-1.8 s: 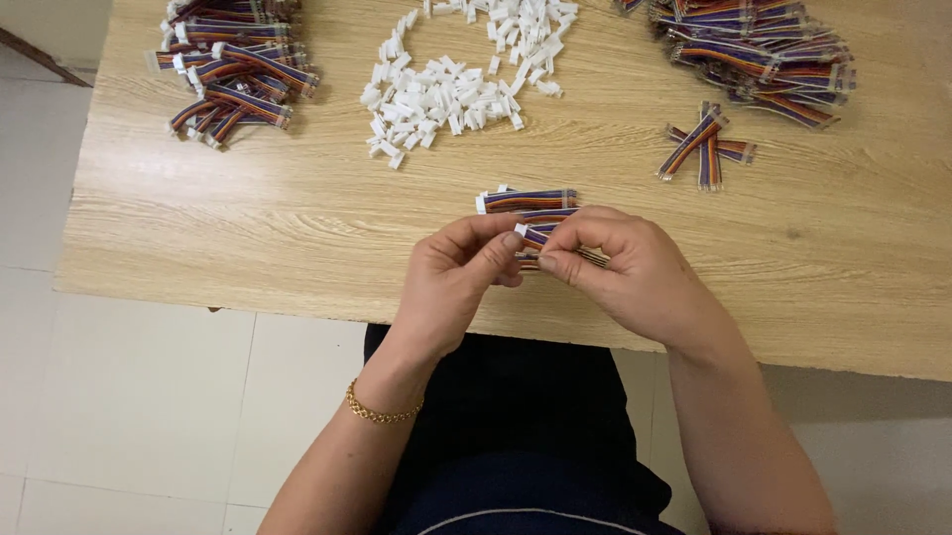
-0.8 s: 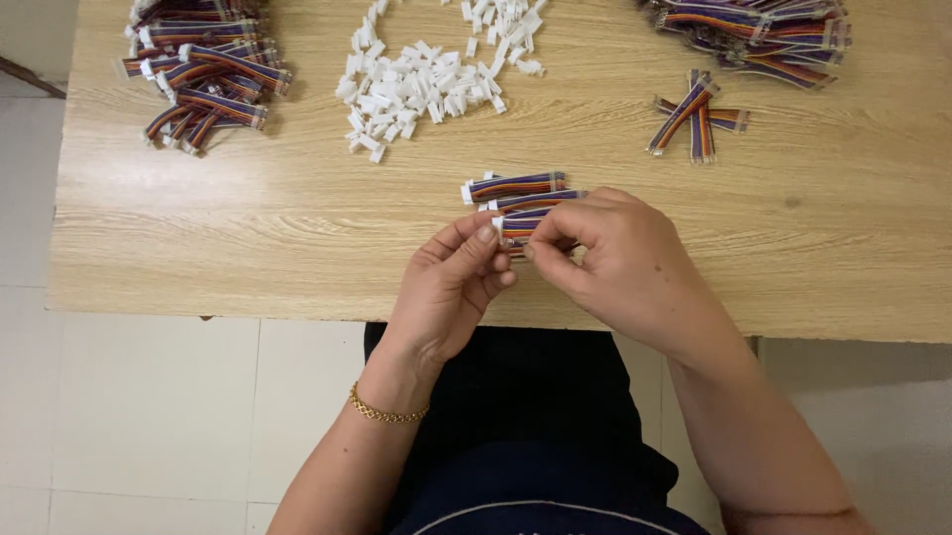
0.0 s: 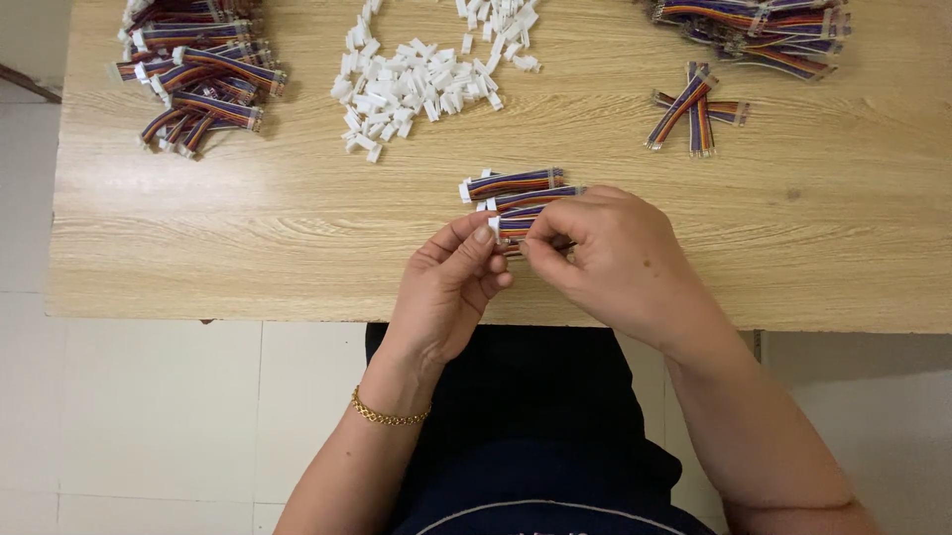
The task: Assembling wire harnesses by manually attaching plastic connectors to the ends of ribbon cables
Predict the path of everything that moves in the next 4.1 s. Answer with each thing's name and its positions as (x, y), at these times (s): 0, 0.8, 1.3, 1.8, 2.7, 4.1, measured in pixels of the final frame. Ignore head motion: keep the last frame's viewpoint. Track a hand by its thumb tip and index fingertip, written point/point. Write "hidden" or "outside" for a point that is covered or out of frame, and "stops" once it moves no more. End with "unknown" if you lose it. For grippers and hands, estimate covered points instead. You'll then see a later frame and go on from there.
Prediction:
multicolored ribbon cable with white connector: (534, 223) (535, 227) (535, 227) (534, 230) (542, 231) (558, 185)
left hand: (488, 235)/(495, 219) (489, 236)/(492, 224) (490, 239)/(494, 226) (487, 239)/(494, 225) (496, 237)/(500, 221) (502, 189)/(512, 174)
right hand: (534, 241)/(543, 254) (538, 244)/(551, 263) (536, 245)/(551, 259) (534, 247)/(547, 258) (542, 244)/(551, 257) (546, 204)/(562, 213)

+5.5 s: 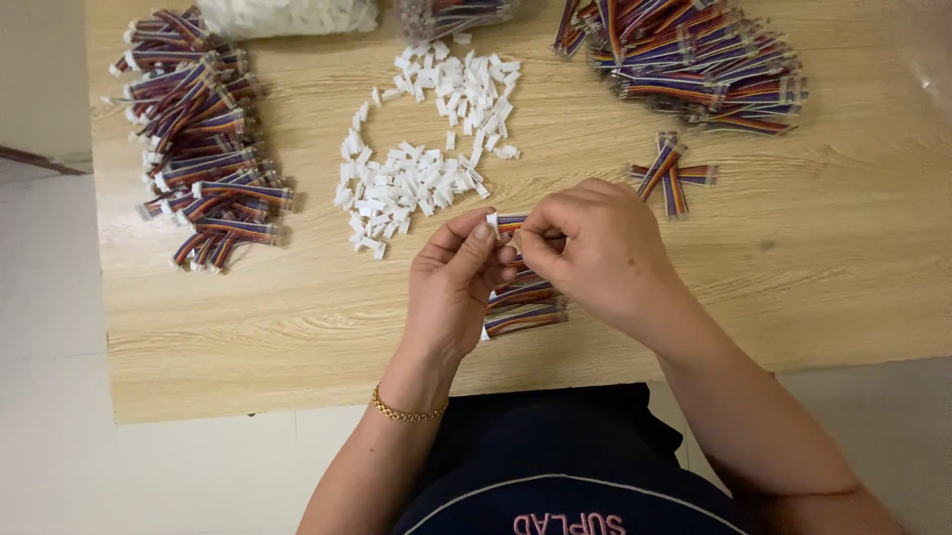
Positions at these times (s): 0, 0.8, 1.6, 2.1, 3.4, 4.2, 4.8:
multicolored ribbon cable with white connector: (531, 224) (550, 247) (552, 253) (536, 253) (541, 306) stops
multicolored ribbon cable with bare ends: (656, 172) (656, 172) (656, 172) (656, 172) (548, 206) (545, 244) (555, 247)
left hand: (485, 228)/(492, 217) (502, 246)/(504, 232) (504, 254)/(504, 239) (490, 254)/(489, 240) (546, 215)/(546, 207) (556, 249)/(554, 247) (571, 253)/(570, 252)
right hand: (522, 231)/(534, 242) (539, 255)/(549, 264) (539, 262)/(547, 269) (517, 264)/(521, 268) (541, 269)/(557, 272) (558, 207)/(556, 198) (571, 208)/(572, 203)

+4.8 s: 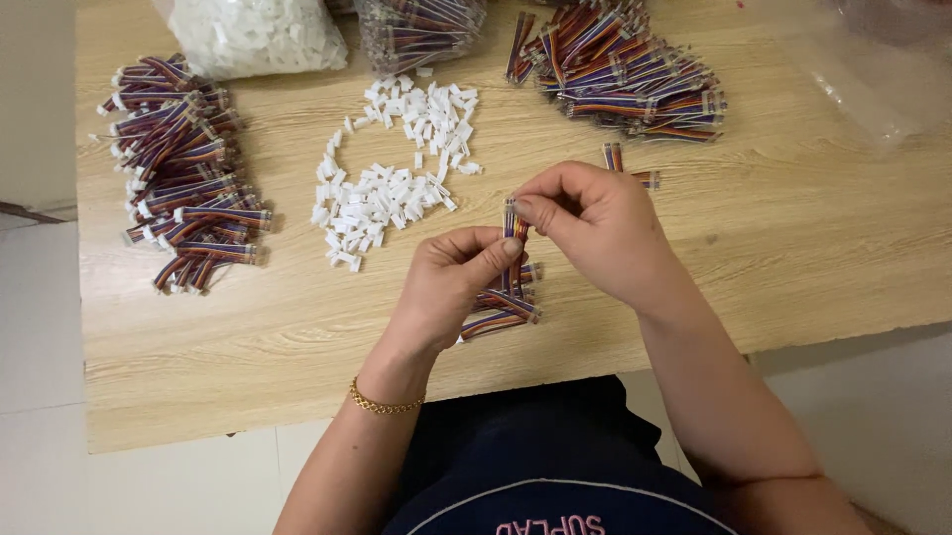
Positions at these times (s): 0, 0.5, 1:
left hand: (524, 244)/(525, 245) (515, 238)/(519, 241) (496, 248)/(506, 251)
right hand: (517, 200)/(518, 196) (518, 221)/(514, 203) (533, 216)/(537, 195)

